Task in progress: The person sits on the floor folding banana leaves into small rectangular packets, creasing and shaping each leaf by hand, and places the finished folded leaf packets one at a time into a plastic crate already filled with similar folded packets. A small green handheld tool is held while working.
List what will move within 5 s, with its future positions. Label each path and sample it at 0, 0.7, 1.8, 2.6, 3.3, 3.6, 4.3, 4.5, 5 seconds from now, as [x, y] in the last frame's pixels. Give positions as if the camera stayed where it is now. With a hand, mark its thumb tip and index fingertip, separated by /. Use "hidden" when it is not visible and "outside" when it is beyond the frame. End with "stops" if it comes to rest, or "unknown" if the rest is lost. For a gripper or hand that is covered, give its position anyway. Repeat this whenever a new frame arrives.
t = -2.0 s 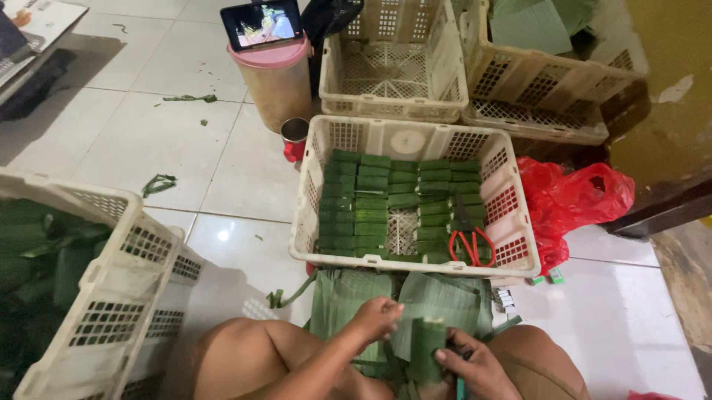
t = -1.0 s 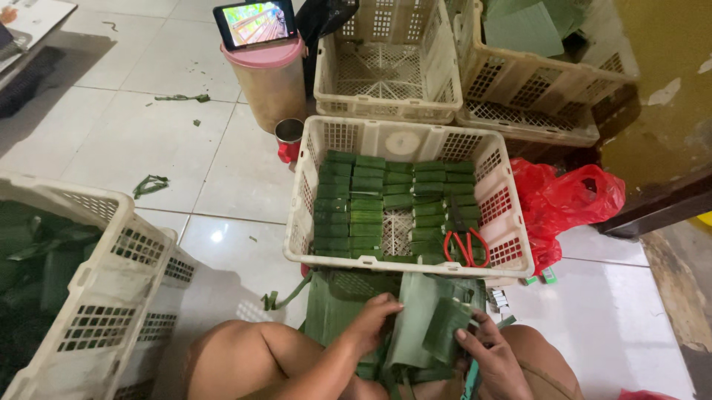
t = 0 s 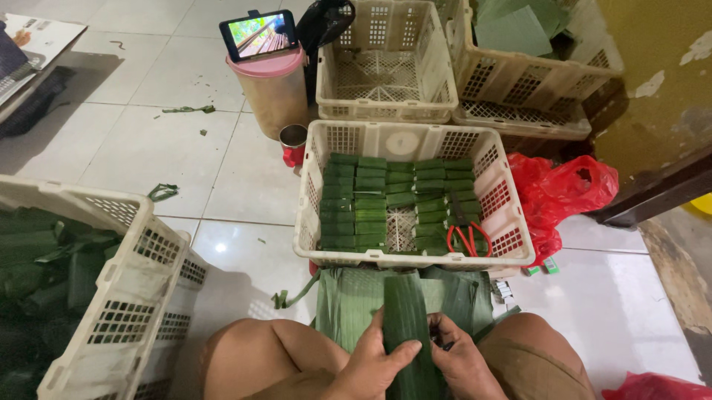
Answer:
small teal stapler: [437, 337] [427, 358] [440, 377] [444, 393] [457, 366] [456, 365] [443, 394] outside [430, 383]
banana leaf packet: [409, 347] [393, 331] [405, 349] [407, 375] [418, 376] [419, 379] [403, 370] [393, 371] [392, 387]
dark green banana leaf sheet: [407, 331] [393, 326] [405, 349] [407, 375] [418, 376] [419, 379] [403, 370] [393, 371] [392, 387]
left hand: [412, 344]/[404, 306] [407, 345]/[399, 307] [410, 345]/[402, 317] [406, 347]/[409, 343] [403, 337]/[408, 340] [415, 340]/[415, 342] [396, 321]/[411, 339] [390, 329]/[399, 345] [405, 353]/[404, 357]
right hand: [422, 339]/[417, 326] [413, 358]/[415, 319] [414, 337]/[411, 317] [427, 341]/[424, 340] [434, 358]/[434, 348] [433, 355]/[433, 346] [435, 344]/[428, 343] [412, 385]/[415, 360] outside/[414, 349]

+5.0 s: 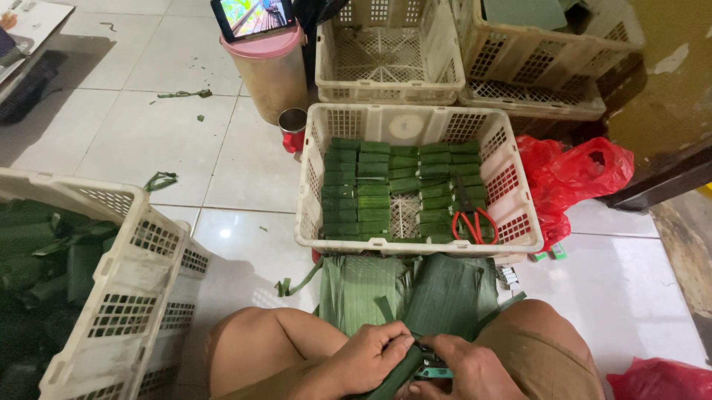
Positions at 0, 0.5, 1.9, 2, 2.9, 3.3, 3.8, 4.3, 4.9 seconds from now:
small teal stapler: [434, 370] [421, 368] [459, 358] [455, 360] [453, 387] [448, 380] outside [427, 382] [425, 378]
banana leaf packet: [396, 373] [389, 381] [417, 362] [414, 365] [411, 379] [411, 386] [393, 377] [394, 384] [388, 387]
dark green banana leaf sheet: [396, 373] [389, 381] [417, 362] [414, 365] [411, 379] [411, 386] [393, 377] [394, 384] [388, 387]
left hand: [410, 340]/[408, 344] [408, 346]/[407, 349] [413, 358]/[416, 342] [409, 349]/[406, 350] [409, 385]/[397, 354] [410, 370]/[400, 366] [392, 343]/[398, 348] [402, 352]/[401, 358] [401, 349]/[401, 357]
right hand: [416, 386]/[418, 336] [412, 380]/[432, 363] [432, 353]/[431, 337] [429, 354]/[430, 341] [426, 376]/[425, 366] [420, 367]/[421, 360] [422, 367]/[422, 350] [408, 396]/[412, 347] [411, 384]/[419, 361]

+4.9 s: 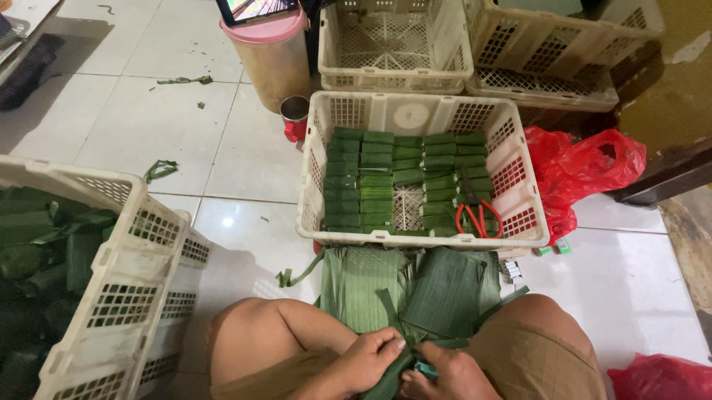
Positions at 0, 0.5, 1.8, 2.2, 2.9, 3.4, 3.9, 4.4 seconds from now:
small teal stapler: [425, 370] [422, 302] [443, 324] hidden hidden [428, 287] hidden hidden
banana leaf packet: [388, 378] [109, 304] hidden hidden hidden hidden hidden hidden
dark green banana leaf sheet: [388, 378] [109, 304] hidden hidden hidden hidden hidden hidden
pale green banana leaf sheets: [367, 289] [367, 289] [395, 304] [369, 310] [375, 308] [378, 310] [373, 293] [376, 290]
left hand: [401, 341]/[401, 349] [83, 314]/[116, 279] [364, 290]/[364, 287] [328, 285]/[332, 284] [366, 299]/[373, 306] [370, 304]/[370, 310] [366, 303]/[362, 300] [365, 300]/[368, 283]
right hand: [411, 375]/[419, 353] [403, 299]/[411, 296] [425, 283]/[421, 288] [402, 300]/[417, 278] [388, 335]/[393, 299] [412, 286]/[410, 265] [435, 210]/[429, 209] [428, 213]/[425, 208]

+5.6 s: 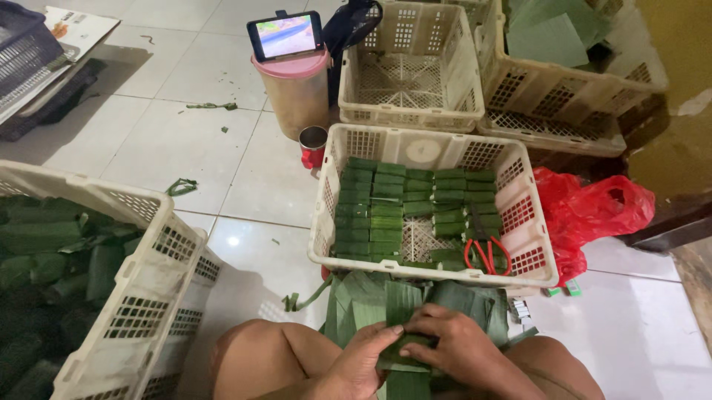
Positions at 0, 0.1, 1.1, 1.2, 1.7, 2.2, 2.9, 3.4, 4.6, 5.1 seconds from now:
small teal stapler: hidden hidden hidden hidden hidden [442, 396] outside [538, 397] [526, 391] [476, 358]
pale green banana leaf sheets: [405, 339] [403, 335] [401, 347] [397, 352] hidden hidden hidden hidden hidden hidden
banana leaf packet: [407, 351] [407, 346] [397, 371] [395, 369] [401, 379] [408, 395] [532, 360] [531, 353] [516, 344] [456, 361]
dark green banana leaf sheet: [465, 303] [465, 303] [465, 303] [465, 303] [465, 303] [465, 303] [445, 318] [451, 311] [464, 329] [453, 345]
left hand: [395, 328]/[407, 326] [391, 327]/[404, 325] [402, 356]/[406, 349] [398, 349]/[398, 350] [401, 375]/[407, 368] [413, 398]/[404, 395] [489, 354]/[476, 325] [471, 340]/[465, 338] [457, 320]/[452, 324] [441, 335]/[442, 312]
right hand: [408, 354]/[408, 331] [429, 337]/[428, 324] [408, 392]/[411, 372] [413, 390]/[405, 370] [414, 385]/[411, 362] outside/[420, 383] [548, 367]/[530, 340] [551, 359]/[531, 335] [540, 350]/[524, 328] [457, 351]/[453, 330]

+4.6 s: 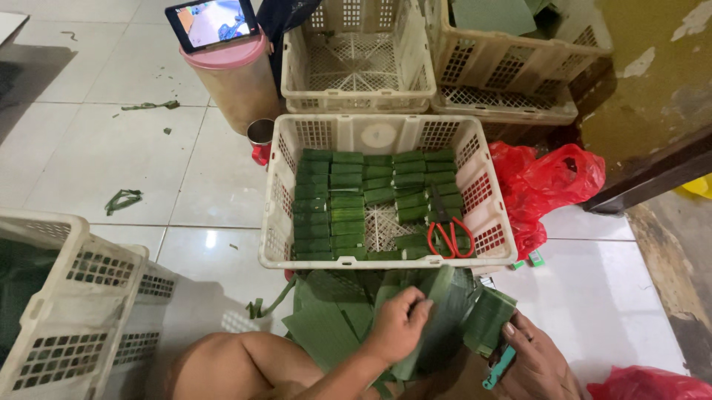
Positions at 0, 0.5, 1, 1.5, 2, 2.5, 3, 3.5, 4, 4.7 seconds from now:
small teal stapler: [500, 366] [452, 339] [429, 342] [426, 382] [453, 352] [428, 352] [413, 365] [421, 360] [426, 384] [424, 396]
banana leaf packet: [487, 321] [429, 346] [398, 353] [388, 351] [418, 340] [387, 347] [378, 345] [391, 349] [393, 358] [388, 383]
dark green banana leaf sheet: [428, 320] [419, 335] [392, 343] [383, 346] [410, 335] [383, 346] [375, 337] [385, 353] [385, 364] [380, 387]
left hand: [429, 305]/[424, 309] [412, 324]/[412, 300] [389, 334]/[395, 318] [380, 332]/[392, 325] [384, 308]/[374, 291] [396, 353]/[399, 330] [388, 353]/[390, 323] [384, 350]/[386, 322] [391, 354]/[386, 326] [377, 347]/[381, 342]
right hand: [511, 325]/[495, 304] [432, 334]/[428, 314] [409, 341]/[405, 319] [411, 345]/[400, 332] [425, 328]/[426, 310] [403, 346]/[403, 333] [386, 369]/[392, 325] [399, 362]/[409, 331] [399, 340]/[392, 326] [408, 343]/[405, 339]

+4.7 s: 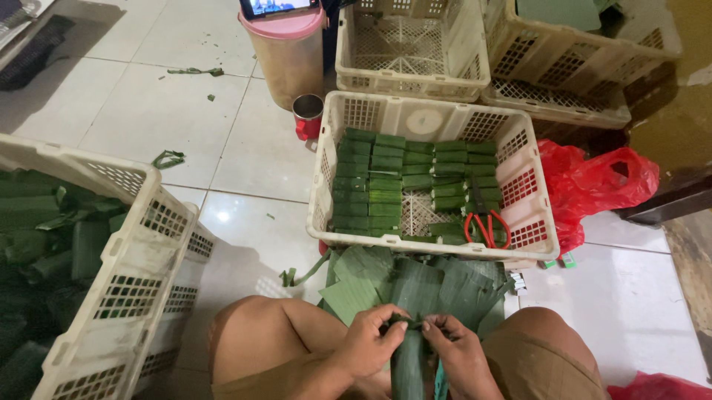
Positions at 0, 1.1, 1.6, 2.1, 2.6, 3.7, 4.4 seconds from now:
small teal stapler: [441, 379] [455, 349] [444, 378] [428, 370] [414, 366] [455, 377] [447, 380]
banana leaf packet: [408, 362] [418, 365] [401, 354] [388, 372] [383, 381] [407, 341] [406, 382]
dark green banana leaf sheet: [408, 362] [418, 365] [401, 354] [388, 372] [383, 381] [407, 341] [406, 382]
left hand: [403, 326]/[407, 322] [421, 342]/[413, 340] [396, 308]/[405, 306] [406, 337]/[402, 342] [407, 347]/[401, 350] [415, 355]/[403, 300] [399, 357]/[413, 353]
right hand: [429, 328]/[425, 323] [434, 342]/[439, 333] [434, 336]/[426, 326] [412, 383]/[415, 336] [400, 387]/[421, 365] [432, 370]/[435, 362] [429, 352]/[429, 345]

